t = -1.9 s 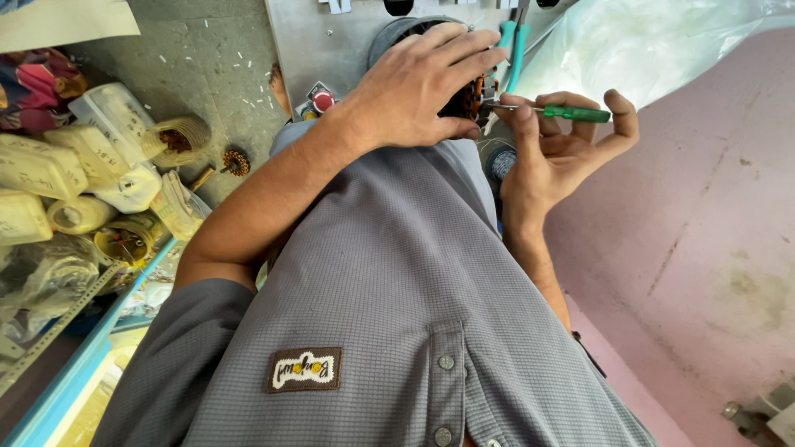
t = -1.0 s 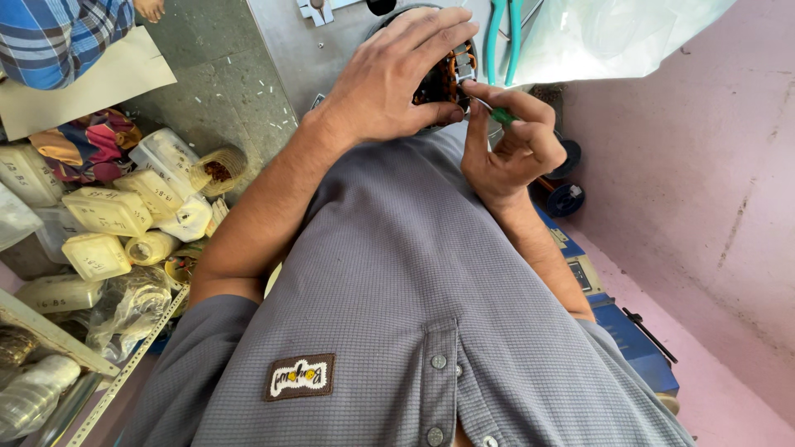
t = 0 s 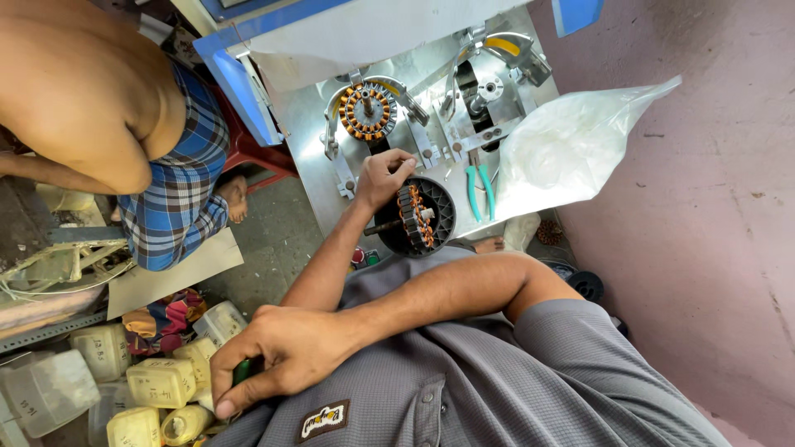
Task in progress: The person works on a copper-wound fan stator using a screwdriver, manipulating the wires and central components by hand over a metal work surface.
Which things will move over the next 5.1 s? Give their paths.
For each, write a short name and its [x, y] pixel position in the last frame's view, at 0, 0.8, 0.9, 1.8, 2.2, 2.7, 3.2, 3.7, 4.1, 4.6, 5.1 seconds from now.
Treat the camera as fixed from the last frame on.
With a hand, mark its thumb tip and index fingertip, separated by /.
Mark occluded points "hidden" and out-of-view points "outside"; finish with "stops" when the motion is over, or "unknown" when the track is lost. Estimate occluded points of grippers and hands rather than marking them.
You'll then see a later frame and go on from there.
green-handled screwdriver: [242, 371] [263, 354] [269, 350] [275, 343] [272, 341] [282, 322] [478, 184] [453, 220] [443, 242] [433, 221] [447, 206]
left hand: [411, 161]/[413, 161] [414, 163]/[414, 160] [414, 163]/[413, 161] [412, 162]/[413, 160] [412, 162]/[413, 161] [413, 161]/[414, 159] [441, 254]/[417, 179] [442, 256]/[418, 188] [406, 235]/[418, 212] [410, 236]/[415, 214] [408, 228]/[415, 213]
right hand: [233, 411]/[235, 407] [245, 380]/[247, 388] [245, 378]/[247, 384] [257, 368]/[255, 378] [262, 355]/[257, 368] [278, 330]/[267, 323] [469, 185]/[497, 160] [435, 227]/[464, 200] [431, 239]/[453, 247] [425, 223]/[440, 223] [433, 211]/[453, 196]

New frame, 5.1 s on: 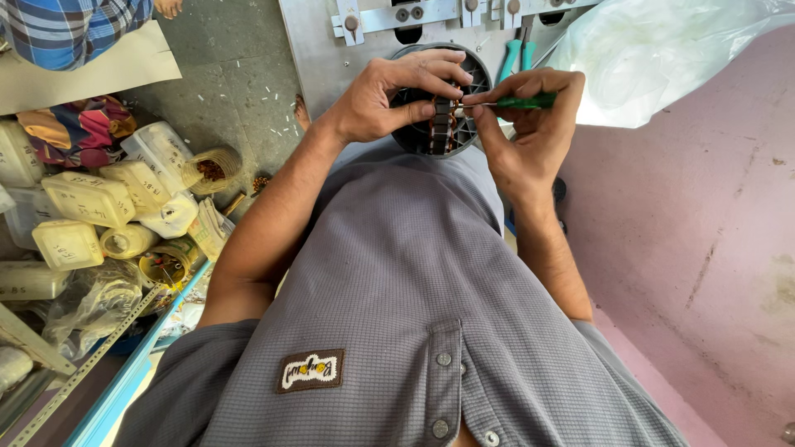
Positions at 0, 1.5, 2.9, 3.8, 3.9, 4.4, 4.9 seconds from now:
green-handled screwdriver: [507, 103] [634, 116] [534, 144] [515, 138] [509, 136] [493, 157] [486, 149]
small white insulation strip: hidden hidden [479, 119] [474, 111] [469, 113] [463, 124] [456, 120]
left hand: [438, 117]/[455, 98] [432, 122]/[452, 100] [472, 125]/[469, 112] [462, 119]/[460, 86] [444, 113]/[454, 75] [431, 125]/[459, 94] [433, 117]/[459, 93]
right hand: [481, 103]/[524, 92] [612, 62]/[611, 53] [484, 124]/[492, 115] [485, 115]/[492, 104] [479, 119]/[488, 112] [463, 128]/[474, 125] [458, 125]/[465, 120]

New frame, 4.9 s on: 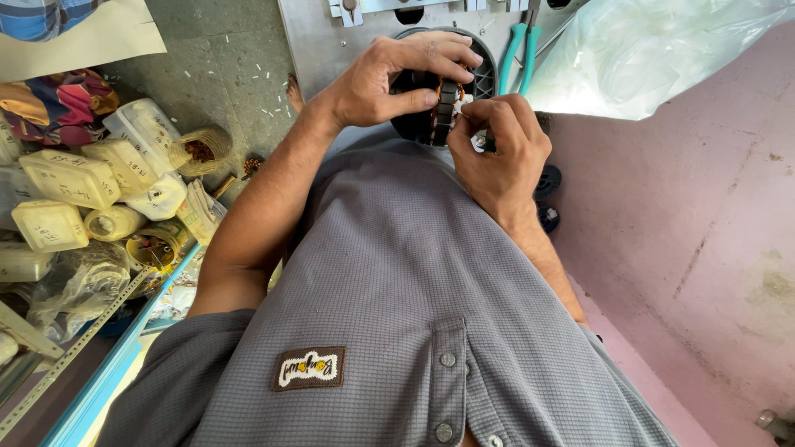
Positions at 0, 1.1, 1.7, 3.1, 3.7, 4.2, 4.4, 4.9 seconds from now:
green-handled screwdriver: [488, 140] [511, 80] [549, 85] [522, 106] [511, 87] hidden hidden hidden
left hand: [433, 105]/[462, 81] [432, 122]/[460, 73] [450, 152]/[474, 27] [444, 104]/[463, 83] [446, 107]/[465, 70] [442, 105]/[462, 83] stops
right hand: [461, 115]/[468, 110] [452, 106]/[473, 90] [569, 71]/[584, 61] [502, 103]/[550, 104] [488, 92]/[523, 75] [664, 41]/[647, 41] [646, 50]/[628, 38] [616, 58]/[628, 45]

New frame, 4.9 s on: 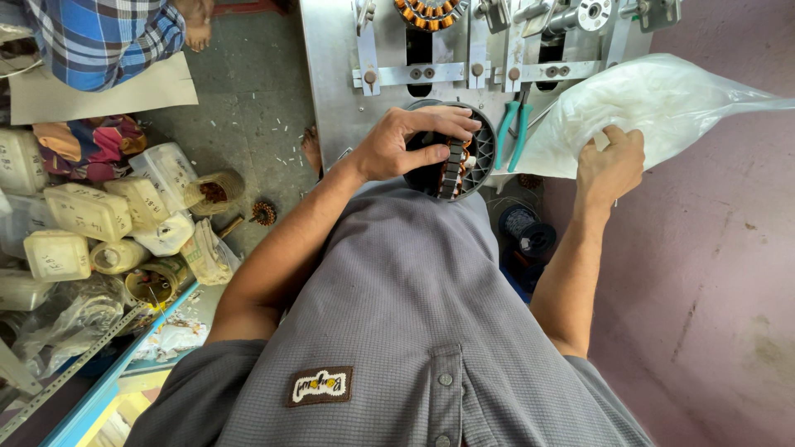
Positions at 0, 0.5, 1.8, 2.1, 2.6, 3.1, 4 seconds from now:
green-handled screwdriver: hidden [617, 183] hidden [645, 176] [522, 200] [521, 193] [500, 189]
small white insulation strip: hidden hidden hidden [613, 145] [487, 164] [479, 167] [468, 165]
left hand: [448, 156]/[463, 141] [450, 157]/[465, 142] [468, 163]/[477, 157] [482, 173]/[491, 157] [478, 166]/[476, 153] [469, 167]/[467, 157] [459, 159]/[462, 152]
right hand: [595, 131]/[604, 121] [597, 128]/[606, 123] [618, 165]/[616, 159] [616, 153]/[617, 153] [491, 166]/[500, 159] [480, 171]/[496, 155] [473, 161]/[480, 158]

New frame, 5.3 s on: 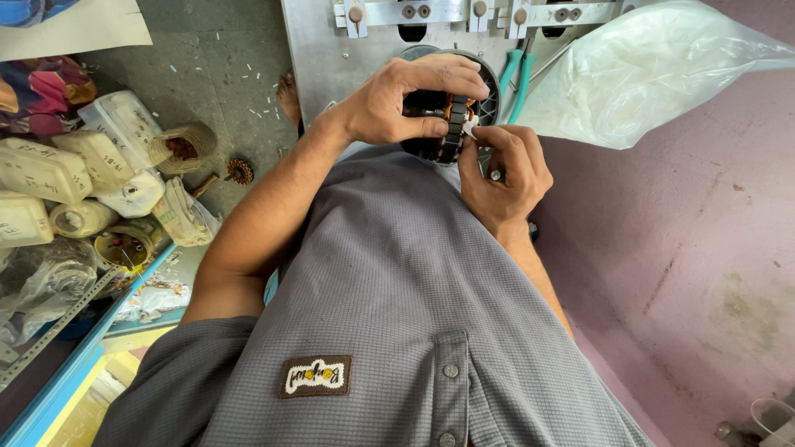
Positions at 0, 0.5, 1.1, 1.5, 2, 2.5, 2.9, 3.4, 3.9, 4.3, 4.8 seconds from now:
green-handled screwdriver: [496, 173] [519, 126] [525, 122] [519, 116] [556, 137] [557, 145] [547, 150] [535, 162] [543, 156] [546, 145] [515, 161]
copper-wound fan stator: [456, 123] [454, 127] [458, 124] [457, 121] [475, 133] [491, 125] [487, 128] [489, 128] [481, 132] [472, 130] [462, 128]
left hand: [447, 136]/[481, 96] [451, 130]/[476, 93] [447, 143]/[480, 86] [445, 141]/[481, 84] [468, 158]/[508, 102] [487, 156]/[518, 97] [484, 151]/[517, 93] [484, 152]/[517, 96] [470, 175]/[510, 101] [464, 162]/[502, 86] [457, 166]/[494, 98]
right hand: [471, 135]/[481, 130] [474, 134]/[478, 121] [471, 129]/[480, 121] [467, 127]/[483, 116] [591, 117]/[601, 106] [530, 141]/[607, 145] [519, 141]/[595, 152] [513, 146]/[565, 174] [519, 146]/[576, 161] [528, 138]/[593, 141] [493, 151]/[546, 166]

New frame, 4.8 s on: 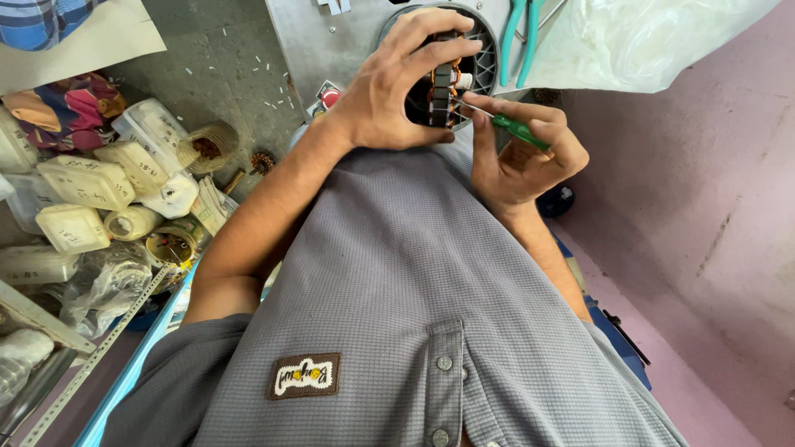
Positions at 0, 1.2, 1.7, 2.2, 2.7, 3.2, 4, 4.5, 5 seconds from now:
green-handled screwdriver: [499, 120] [507, 91] [510, 63] [593, 87] [673, 22] [653, 112] [672, 100] [686, 92] [520, 142]
small white insulation strip: hidden hidden hidden hidden hidden hidden hidden [678, 60] [484, 96]
left hand: [445, 133]/[471, 49] [432, 89]/[453, 59] [433, 92]/[454, 57] [433, 92]/[453, 60] [435, 93]/[455, 61] [433, 97]/[454, 65] [434, 98]/[452, 65] [447, 94]/[461, 60] [468, 99]/[463, 90]
right hand: [476, 112]/[533, 121] [485, 87]/[543, 67] [475, 69]/[526, 3] [625, 41]/[626, 15] outside [642, 23]/[656, 6] [630, 41]/[625, 26] [665, 69]/[687, 55] [485, 95]/[497, 96]

